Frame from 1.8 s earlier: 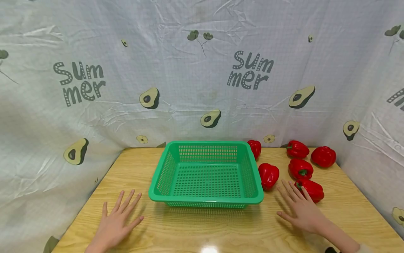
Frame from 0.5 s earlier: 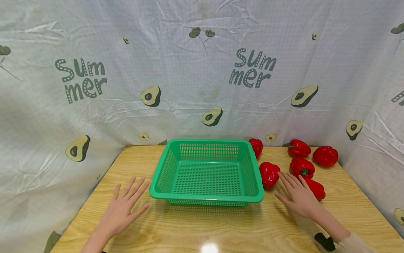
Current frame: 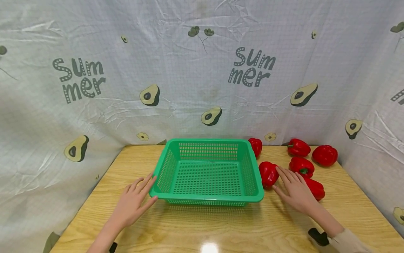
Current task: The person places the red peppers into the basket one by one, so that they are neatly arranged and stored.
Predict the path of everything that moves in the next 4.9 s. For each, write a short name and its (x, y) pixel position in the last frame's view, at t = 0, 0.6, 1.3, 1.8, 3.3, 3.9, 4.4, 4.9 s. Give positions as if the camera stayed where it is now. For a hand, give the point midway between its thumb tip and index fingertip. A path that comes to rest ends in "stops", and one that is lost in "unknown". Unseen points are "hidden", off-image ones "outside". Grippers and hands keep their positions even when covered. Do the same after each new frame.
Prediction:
red bell pepper: (268, 174) (268, 174) (268, 174) (268, 174) (271, 174) (271, 171) (273, 167) (271, 157)
left hand: (155, 187) (160, 180) stops
right hand: (272, 178) (268, 173) (267, 166) (264, 165) (264, 171) (264, 166) (264, 164) (262, 156)

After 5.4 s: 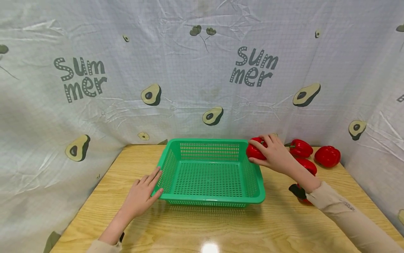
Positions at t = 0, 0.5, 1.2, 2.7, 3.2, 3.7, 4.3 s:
red bell pepper: (258, 150) (243, 150) (236, 155) (236, 159) stops
right hand: (246, 151) (232, 152) (226, 158) (225, 159) (226, 157) (232, 153) (247, 147)

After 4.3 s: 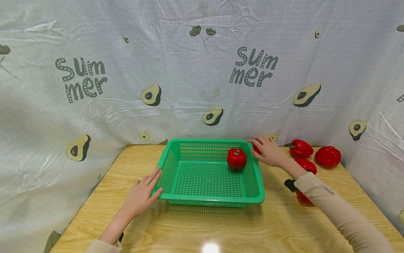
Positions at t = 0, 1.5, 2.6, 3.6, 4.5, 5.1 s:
red bell pepper: (256, 148) (256, 148) (256, 148) (259, 149) (264, 152) (264, 151)
right hand: (246, 147) (256, 139) (254, 145) (256, 151) (263, 153) (262, 150)

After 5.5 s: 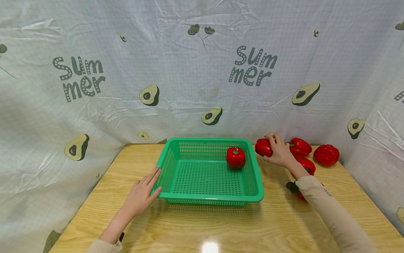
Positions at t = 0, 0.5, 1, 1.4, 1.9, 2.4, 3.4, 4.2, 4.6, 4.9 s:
red bell pepper: (264, 148) (265, 148) (266, 150) (266, 153) (262, 155) (256, 159) (244, 166) (239, 170) stops
right hand: (261, 146) (261, 147) (262, 149) (262, 151) (256, 154) (248, 157) (234, 166) (229, 169) (228, 172) (228, 174)

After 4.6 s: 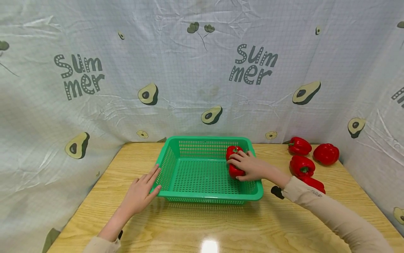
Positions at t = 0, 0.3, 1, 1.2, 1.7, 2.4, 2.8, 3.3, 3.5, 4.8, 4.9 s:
right hand: (228, 171) (228, 173) (229, 174) (229, 175) (232, 173) (247, 175) (264, 180) (289, 185) (294, 186) stops

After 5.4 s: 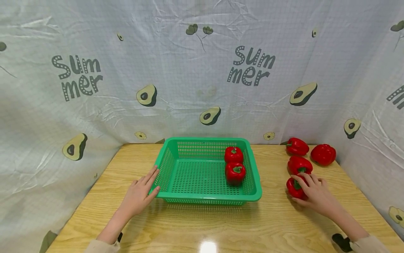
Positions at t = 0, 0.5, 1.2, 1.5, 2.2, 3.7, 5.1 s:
red bell pepper: (300, 188) (290, 181) (276, 169) (268, 164) (251, 155) (217, 141) (215, 154)
right hand: (289, 188) (279, 180) (263, 168) (256, 163) (238, 156) (206, 140) (205, 153)

